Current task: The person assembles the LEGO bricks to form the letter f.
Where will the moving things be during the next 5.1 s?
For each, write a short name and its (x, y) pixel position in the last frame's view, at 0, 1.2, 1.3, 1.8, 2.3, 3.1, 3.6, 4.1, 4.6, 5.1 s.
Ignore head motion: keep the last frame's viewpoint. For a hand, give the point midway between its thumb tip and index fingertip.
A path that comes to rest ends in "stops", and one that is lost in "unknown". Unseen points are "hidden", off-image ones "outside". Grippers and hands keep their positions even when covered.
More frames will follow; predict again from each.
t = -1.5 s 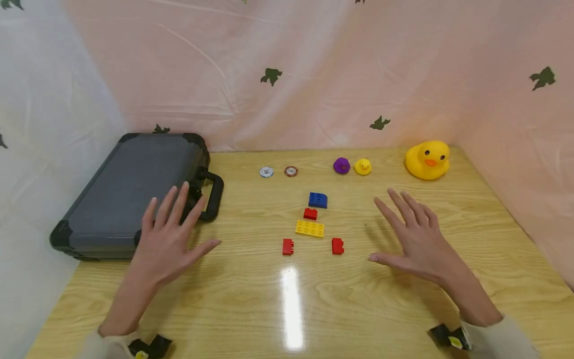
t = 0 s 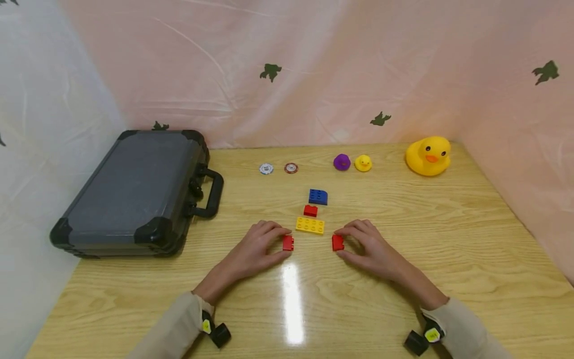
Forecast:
small red LEGO brick: (288, 243) (296, 243) (297, 243) (302, 242) (303, 243) (303, 246) stops
small red LEGO brick: (337, 242) (334, 242) (332, 242) (326, 242) (316, 243) (308, 241) stops
left hand: (291, 243) (299, 244) stops
right hand: (338, 245) (334, 245) (333, 245) (327, 246) (316, 245) (307, 243) stops

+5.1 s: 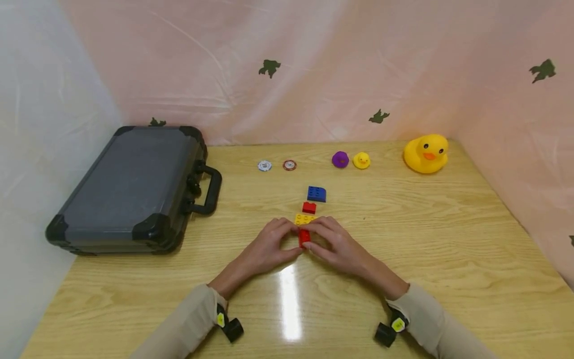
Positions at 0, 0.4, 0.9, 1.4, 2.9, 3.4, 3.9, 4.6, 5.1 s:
right hand: (304, 238) (303, 239) (303, 239) (301, 239) (314, 222) stops

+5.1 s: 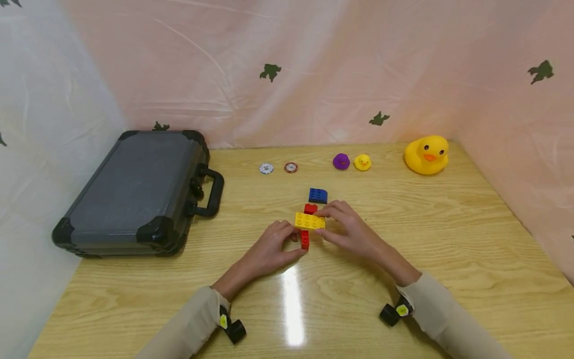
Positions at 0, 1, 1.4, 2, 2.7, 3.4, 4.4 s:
long yellow LEGO brick: (310, 221) (310, 233) stops
right hand: (317, 226) (318, 236) (317, 237) (317, 238) (316, 238) (316, 238) (315, 213)

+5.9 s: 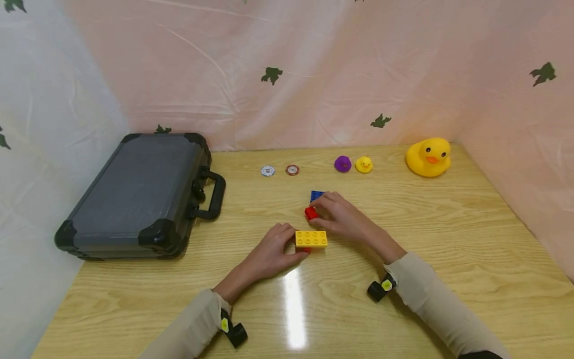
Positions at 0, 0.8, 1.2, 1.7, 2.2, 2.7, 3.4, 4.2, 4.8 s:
small red LEGO brick: (311, 213) (321, 215) (319, 221) (313, 232) (309, 235) stops
right hand: (312, 216) (320, 219) (319, 224) (314, 233) (310, 237) stops

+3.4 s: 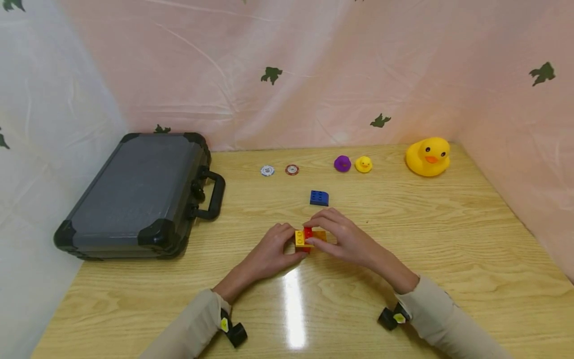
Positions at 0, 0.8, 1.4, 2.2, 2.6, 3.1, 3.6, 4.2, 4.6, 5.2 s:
right hand: (308, 236) (307, 236) (308, 237) (308, 238) (308, 237) (309, 233) (320, 205) (322, 199) stops

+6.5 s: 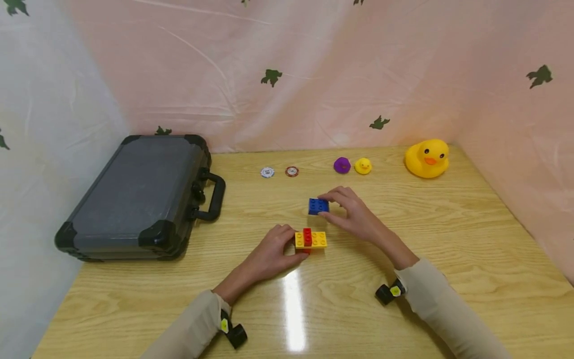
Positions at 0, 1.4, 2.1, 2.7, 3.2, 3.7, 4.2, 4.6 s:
blue LEGO brick: (318, 206) (316, 227) (316, 231) stops
right hand: (321, 207) (318, 229) (319, 233) (318, 234) (318, 234) (317, 235) (317, 233) (321, 235)

